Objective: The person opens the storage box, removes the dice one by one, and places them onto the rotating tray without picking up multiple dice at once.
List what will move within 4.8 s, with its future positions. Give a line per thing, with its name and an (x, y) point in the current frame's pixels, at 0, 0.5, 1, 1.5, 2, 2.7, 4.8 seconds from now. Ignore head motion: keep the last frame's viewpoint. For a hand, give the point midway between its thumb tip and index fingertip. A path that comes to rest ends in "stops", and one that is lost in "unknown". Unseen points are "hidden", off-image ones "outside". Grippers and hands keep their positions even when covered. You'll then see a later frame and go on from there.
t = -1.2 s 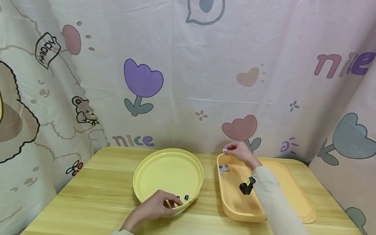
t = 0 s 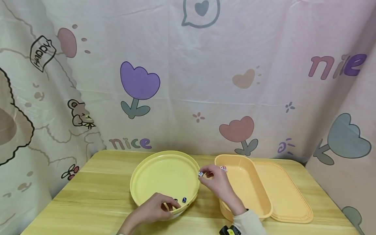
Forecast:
white die: (201, 174) (196, 179) (194, 179) (188, 190) stops
right hand: (196, 177) (191, 181) (190, 182) (190, 181) (189, 181) (200, 164) (224, 175)

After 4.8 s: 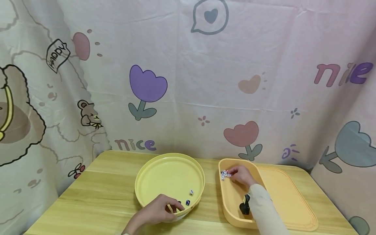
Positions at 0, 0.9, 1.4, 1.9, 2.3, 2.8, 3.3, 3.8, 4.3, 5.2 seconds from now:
white die: (229, 175) (230, 170) (229, 167) (227, 168) (220, 174) (209, 179) (198, 182) (194, 185) (184, 198) (184, 198)
right hand: (227, 180) (227, 174) (224, 170) (223, 171) (215, 177) (204, 183) (192, 185) (189, 189) (190, 187) (196, 177)

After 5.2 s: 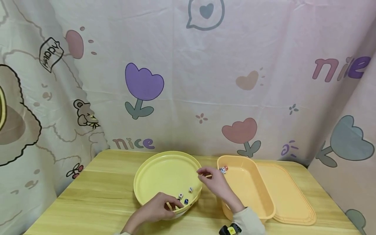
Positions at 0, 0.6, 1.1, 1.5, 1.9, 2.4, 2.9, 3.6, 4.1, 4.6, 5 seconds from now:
white die: hidden hidden hidden hidden hidden hidden hidden (224, 165) (221, 164) (212, 171) (202, 178)
right hand: (195, 175) (219, 160) (221, 167) (220, 176) (219, 178) (219, 179) (219, 177) (221, 168) (217, 167) (208, 174) (197, 181)

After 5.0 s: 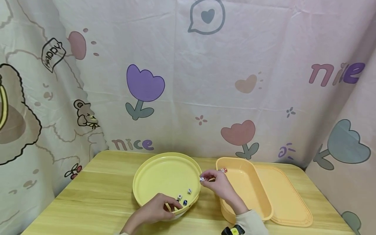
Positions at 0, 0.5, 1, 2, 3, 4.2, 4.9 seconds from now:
white die: (201, 179) (193, 186) (192, 187) (157, 174) stops
right hand: (197, 182) (188, 189) (186, 190) (189, 184) (220, 162) (224, 175) (226, 170)

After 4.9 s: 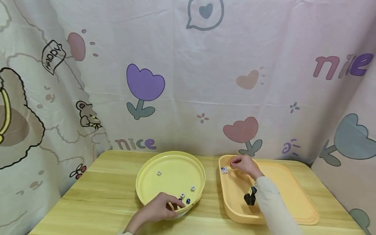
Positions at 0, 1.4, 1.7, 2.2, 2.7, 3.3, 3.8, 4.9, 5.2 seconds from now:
red die: (232, 165) (224, 163) (215, 168) (205, 176) (194, 187) (193, 187) (194, 193) stops
right hand: (229, 168) (220, 166) (212, 171) (200, 179) (188, 190) (188, 190) (190, 186) (209, 161) (218, 159)

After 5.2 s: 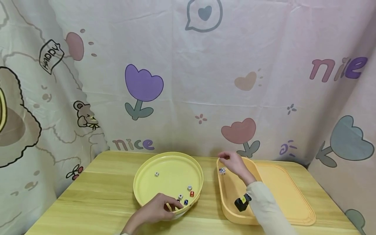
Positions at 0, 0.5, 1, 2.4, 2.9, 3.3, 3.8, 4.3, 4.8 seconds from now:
white die: (224, 170) (224, 170) (224, 170) (224, 169) (225, 162) (223, 158) (220, 157) (215, 162) (204, 172)
right hand: (216, 159) (221, 167) (222, 172) (222, 172) (221, 165) (219, 161) (217, 160) (212, 166) (200, 176)

